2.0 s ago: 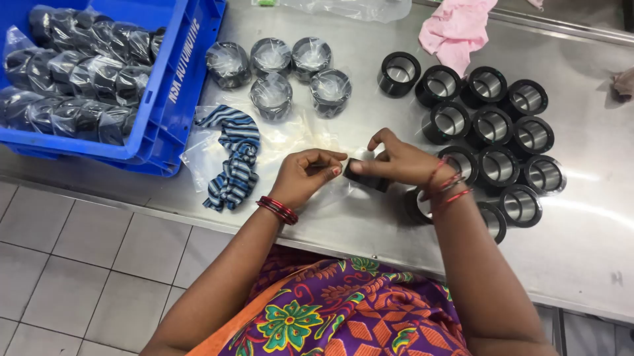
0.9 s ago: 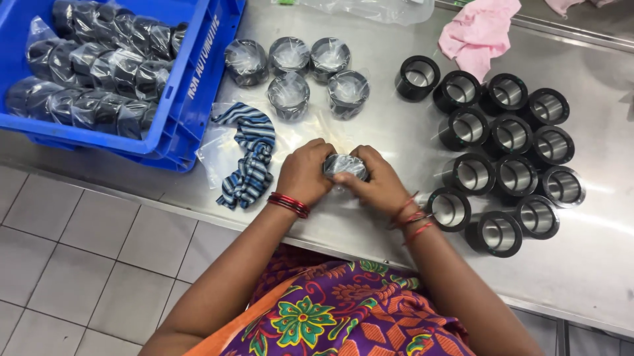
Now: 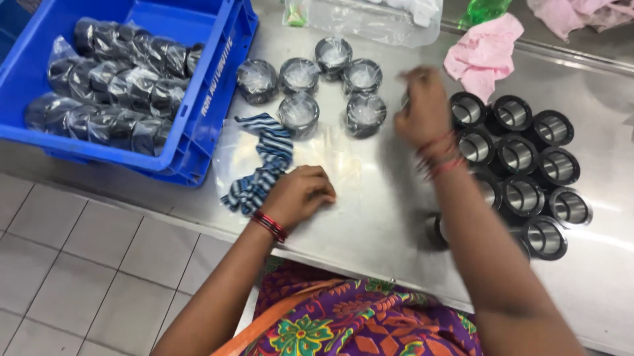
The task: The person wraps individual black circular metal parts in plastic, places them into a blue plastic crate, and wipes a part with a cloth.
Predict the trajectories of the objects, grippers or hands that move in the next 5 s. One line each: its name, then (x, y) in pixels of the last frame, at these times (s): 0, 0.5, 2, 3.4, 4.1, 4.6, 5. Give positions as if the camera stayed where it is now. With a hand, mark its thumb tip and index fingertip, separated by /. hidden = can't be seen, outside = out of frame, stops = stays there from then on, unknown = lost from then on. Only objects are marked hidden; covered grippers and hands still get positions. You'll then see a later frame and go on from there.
black metal ring part: (420, 97) (397, 157) (359, 186) (424, 78) stops
black metal ring part: (439, 230) (439, 230) (439, 230) (430, 203) (372, 198) (361, 191) (389, 186)
left hand: (332, 202)/(329, 196) (337, 170)/(341, 168) (348, 196)/(348, 173) (360, 191)/(362, 190) (368, 165)/(363, 163) (344, 186)/(346, 177) (352, 193)/(352, 164)
right hand: (405, 110)/(404, 75) (388, 176)/(392, 133) (345, 201)/(362, 178) (404, 234)/(414, 184) (347, 212)/(360, 169) (361, 215)/(366, 181) (401, 194)/(399, 178)

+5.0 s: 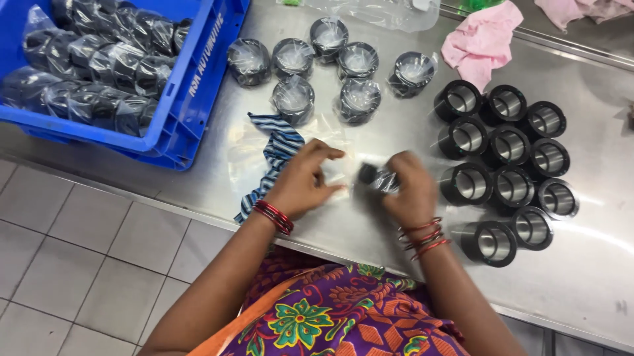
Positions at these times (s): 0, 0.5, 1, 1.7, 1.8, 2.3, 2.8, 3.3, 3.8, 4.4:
black metal ring part: (379, 179) (405, 97) stops
black metal ring part: (467, 184) (462, 173) (452, 188) (381, 195) (344, 187) (351, 178) (350, 175) (408, 141) (429, 39) (429, 39)
black metal ring part: (464, 137) (464, 137) (464, 137) (464, 137) (464, 137) (464, 137) (464, 137) (464, 137) (459, 124) (418, 183)
left hand: (342, 186)/(342, 157) (336, 173)/(335, 168) (354, 193)/(352, 189) (362, 179)/(357, 171) (349, 170)/(343, 164) (335, 188)/(337, 169) (335, 182)/(335, 163) (337, 188)/(335, 173) (345, 184)/(339, 171) (346, 177)/(346, 172)
right hand: (391, 187)/(390, 171) (442, 173)/(470, 152) (439, 211)/(467, 169) (376, 226)/(369, 174) (341, 220)/(341, 175) (353, 196)/(359, 172) (337, 190)/(353, 170) (400, 166)/(407, 143) (437, 116)/(450, 92) (400, 202)/(420, 159)

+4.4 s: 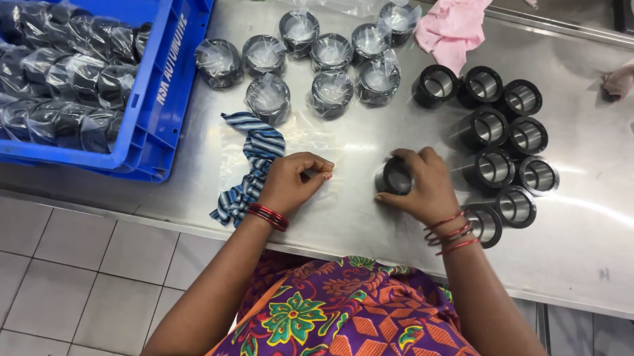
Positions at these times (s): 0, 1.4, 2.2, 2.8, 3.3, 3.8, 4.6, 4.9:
black metal ring part: (395, 176) (311, 180) (330, 68) (338, 71) stops
black metal ring part: (436, 85) (436, 85) (436, 85) (438, 154) (345, 180) (300, 178) (348, 167) (419, 93)
left hand: (327, 175)/(327, 170) (301, 185)/(298, 170) (304, 192)/(302, 176) (333, 164)/(331, 163) (334, 170)/(333, 167) (301, 153)/(298, 150) (325, 188)/(315, 161) (333, 188)/(331, 177)
right hand: (382, 195)/(399, 152) (313, 199)/(319, 178) (358, 96)/(351, 70) (410, 169)/(428, 137) (351, 169)/(361, 149) (304, 189)/(308, 159) (351, 171)/(353, 156) (435, 136)/(456, 104)

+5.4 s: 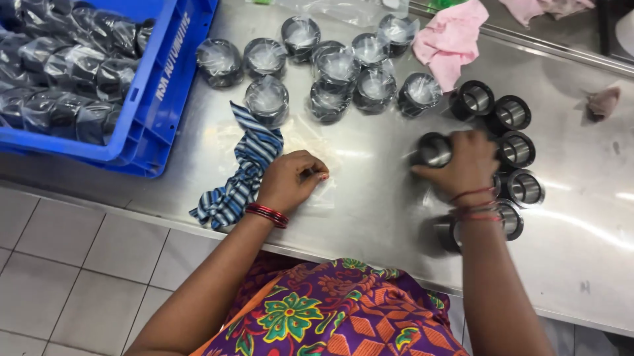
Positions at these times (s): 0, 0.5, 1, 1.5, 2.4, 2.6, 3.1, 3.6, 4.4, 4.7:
black metal ring part: (432, 151) (334, 178) (310, 175) (319, 169) (397, 121) stops
black metal ring part: (483, 186) (483, 186) (483, 186) (483, 186) (477, 183) (432, 185) (359, 166) (347, 173) (314, 166) (316, 167)
left hand: (324, 176)/(323, 172) (322, 164)/(322, 162) (307, 167)/(308, 162) (308, 174)/(306, 157) (324, 173)/(325, 172) (326, 176)/(324, 173) (325, 174)/(322, 163) (322, 167)/(319, 164) (313, 188)/(308, 145) (307, 172)/(304, 159)
right hand: (417, 172)/(451, 140) (355, 177)/(359, 164) (315, 192)/(311, 164) (313, 200)/(316, 169) (462, 209)/(490, 169) (421, 209)/(442, 168) (367, 191)/(362, 155) (360, 184)/(352, 159) (318, 176)/(331, 161) (316, 192)/(318, 167)

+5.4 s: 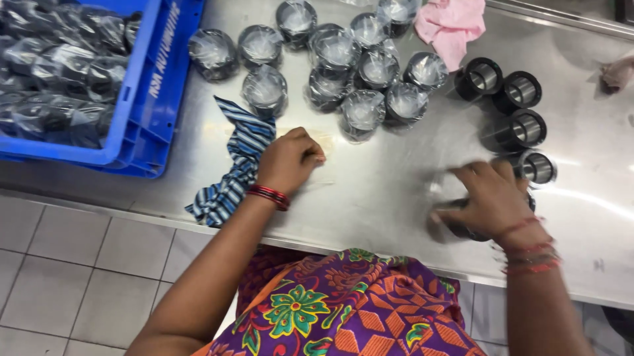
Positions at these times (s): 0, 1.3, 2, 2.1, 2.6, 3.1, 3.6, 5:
blue plastic crate: (84, 79) (84, 79) (84, 79) (84, 79) (84, 79) (13, 24) (47, 42) (47, 50)
black metal ring part: (458, 218) (291, 189) (287, 185) (277, 190) (302, 155) (291, 144) (281, 134) (206, 29)
plastic-wrapped black ring part: (213, 54) (213, 54) (213, 54) (213, 54) (213, 54) (213, 54) (213, 54) (218, 28)
plastic-wrapped black ring part: (265, 90) (265, 90) (265, 90) (265, 90) (265, 90) (265, 90) (265, 90) (271, 75)
left hand: (321, 158)/(319, 156) (315, 155)/(313, 152) (313, 171)/(312, 145) (303, 181)/(294, 143) (71, 151)/(40, 129) (151, 107)/(128, 106) (154, 120)/(137, 113) (234, 84)/(235, 46)
right hand: (442, 216)/(449, 172) (309, 183)/(319, 151) (315, 173)/(318, 153) (319, 164)/(328, 150) (335, 143)/(337, 117) unknown

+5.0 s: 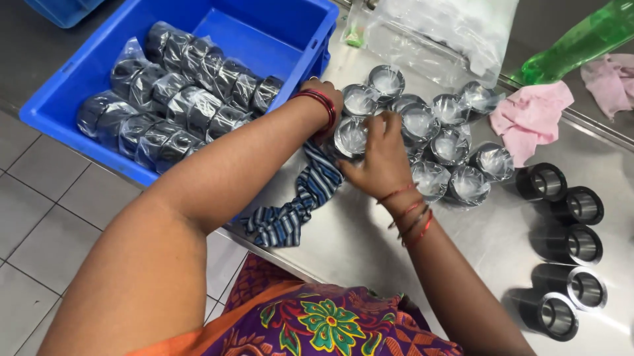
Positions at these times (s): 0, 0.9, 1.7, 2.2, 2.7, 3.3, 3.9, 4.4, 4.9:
black metal ring part: (354, 136) (371, 203) (417, 182) (301, 24) (268, 39) (258, 24) hidden hidden hidden
plastic-wrapped black ring part: (319, 95) (354, 88) (366, 137) (243, 17) (222, 16) hidden hidden hidden hidden
plastic-wrapped black ring part: (359, 101) (358, 107) (377, 145) (261, 18) (237, 19) hidden hidden hidden hidden
plastic-wrapped black ring part: (353, 149) (369, 213) (401, 186) (280, 20) (254, 29) hidden hidden hidden hidden
left hand: (315, 144)/(325, 111) (364, 118)/(369, 83) (386, 158)/(380, 115) outside outside outside (278, 16)/(271, 15) unknown
right hand: (344, 163)/(362, 126) (360, 223)/(373, 181) (398, 196)/(421, 163) outside (276, 7)/(274, 14) outside (330, 34)/(357, 1) (394, 167)/(412, 116) (402, 158)/(408, 128)

